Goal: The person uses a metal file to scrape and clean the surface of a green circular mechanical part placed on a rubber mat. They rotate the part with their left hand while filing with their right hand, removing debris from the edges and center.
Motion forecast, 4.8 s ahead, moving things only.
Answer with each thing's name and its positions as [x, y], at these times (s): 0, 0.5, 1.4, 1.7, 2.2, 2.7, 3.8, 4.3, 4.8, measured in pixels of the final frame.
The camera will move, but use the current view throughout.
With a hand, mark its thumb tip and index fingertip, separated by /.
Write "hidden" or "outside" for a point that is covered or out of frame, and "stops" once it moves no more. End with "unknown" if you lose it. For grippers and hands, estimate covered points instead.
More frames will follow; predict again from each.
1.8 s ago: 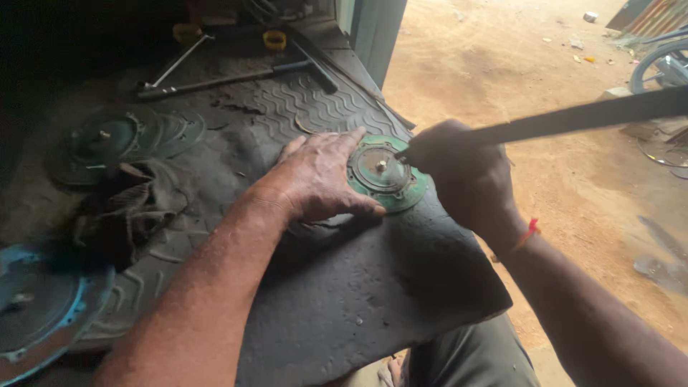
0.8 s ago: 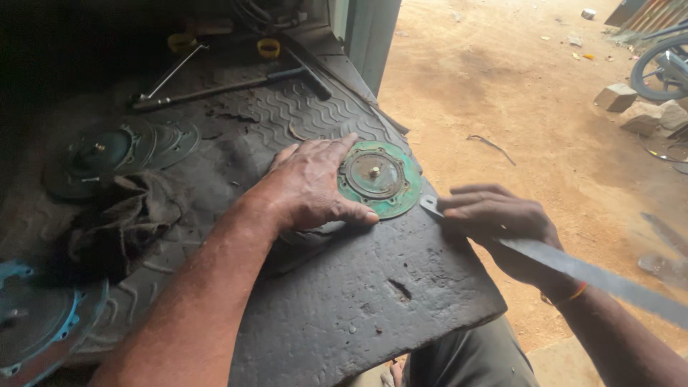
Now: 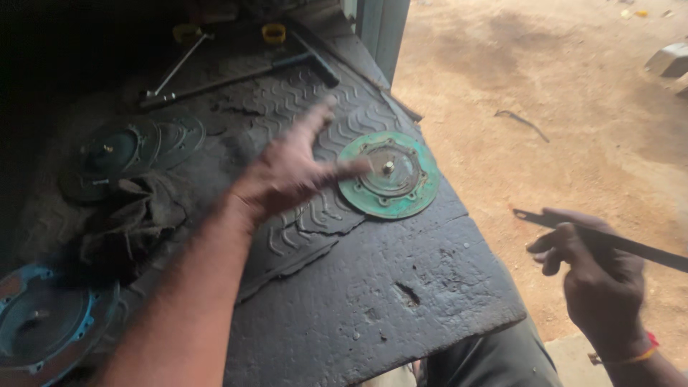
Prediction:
green circular metal plate: [388, 172] [389, 177] [387, 175] [388, 176] [390, 177] [384, 179] [396, 181] [403, 183] [403, 179]
long flat metal file blade: [618, 243] [577, 280] [551, 278] [547, 288] [554, 289] [561, 261] [578, 252] [562, 244] [570, 242]
left hand: [371, 174]/[323, 95] [360, 183]/[343, 116] [353, 192]/[350, 118] [354, 194]/[353, 122] [357, 195]/[354, 122] [366, 196]/[350, 131] [380, 222]/[363, 123] [382, 229]/[368, 125] [384, 228]/[369, 122]
right hand: [562, 225]/[547, 213] [532, 266]/[526, 235] [518, 279]/[521, 239] [508, 278]/[509, 247] [515, 269]/[507, 238] [543, 247]/[552, 171] [482, 229]/[456, 194] [462, 222]/[425, 201] [463, 216]/[425, 198]

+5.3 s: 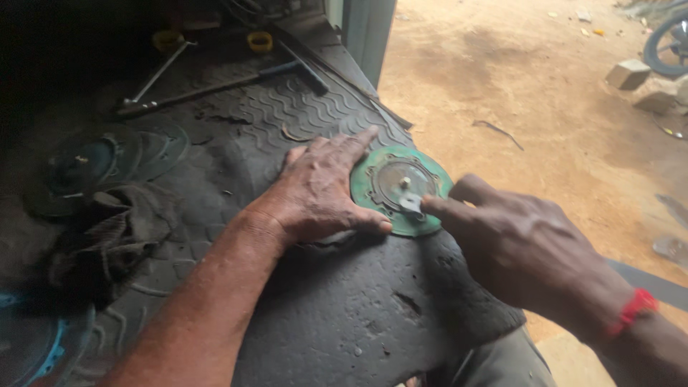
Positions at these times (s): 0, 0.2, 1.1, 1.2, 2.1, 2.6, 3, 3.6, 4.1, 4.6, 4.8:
long flat metal file blade: [564, 254] [563, 243] [555, 251] [555, 249] [541, 248] [539, 252] [545, 255] [563, 263] [582, 271] [581, 269] [569, 265]
left hand: [384, 235]/[368, 123] [387, 230]/[369, 120] [391, 233]/[372, 125] [391, 231]/[372, 123] [385, 232]/[368, 123] [384, 231]/[366, 119] [388, 232]/[369, 122] [389, 239]/[371, 128] [386, 237]/[366, 123] [383, 236]/[365, 130] [403, 243]/[376, 121]
right hand: [451, 217]/[415, 201] [456, 212]/[417, 197] [452, 225]/[410, 197] [449, 221]/[410, 195] [437, 227]/[398, 202] [436, 219]/[400, 201] [431, 218]/[397, 199] [461, 224]/[421, 199] [460, 225]/[426, 201] [464, 231]/[434, 205] [456, 232]/[431, 205]

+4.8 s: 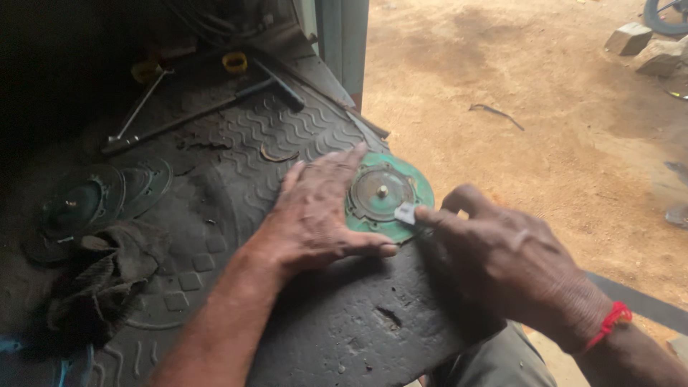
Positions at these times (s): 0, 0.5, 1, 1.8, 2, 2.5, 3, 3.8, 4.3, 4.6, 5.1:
long flat metal file blade: [559, 272] [554, 246] [556, 246] [532, 226] [546, 234] [535, 220] [541, 225] [543, 213] [553, 242] [539, 250] [555, 272]
right hand: [446, 244]/[422, 217] [461, 219]/[422, 199] [449, 211]/[416, 193] [433, 205]/[404, 195] [431, 204]/[404, 188] [429, 198]/[401, 196] [423, 205]/[397, 194] [432, 204]/[412, 195] [443, 216]/[416, 208] [455, 219]/[429, 204] [445, 229]/[417, 201]

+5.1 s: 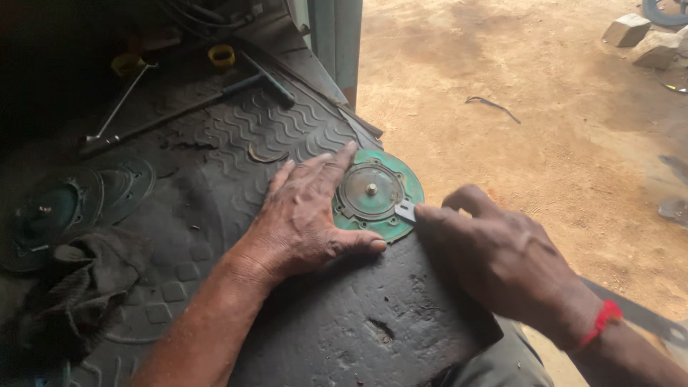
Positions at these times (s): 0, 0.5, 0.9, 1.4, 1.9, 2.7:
long flat metal file blade: [543, 273] [529, 263] [528, 268] [530, 272] [522, 263] [522, 255]
right hand: [430, 230]/[400, 201] [436, 225]/[406, 202] [435, 228]/[404, 208] [430, 230]/[405, 209] [427, 223]/[404, 204] [437, 223]/[414, 208]

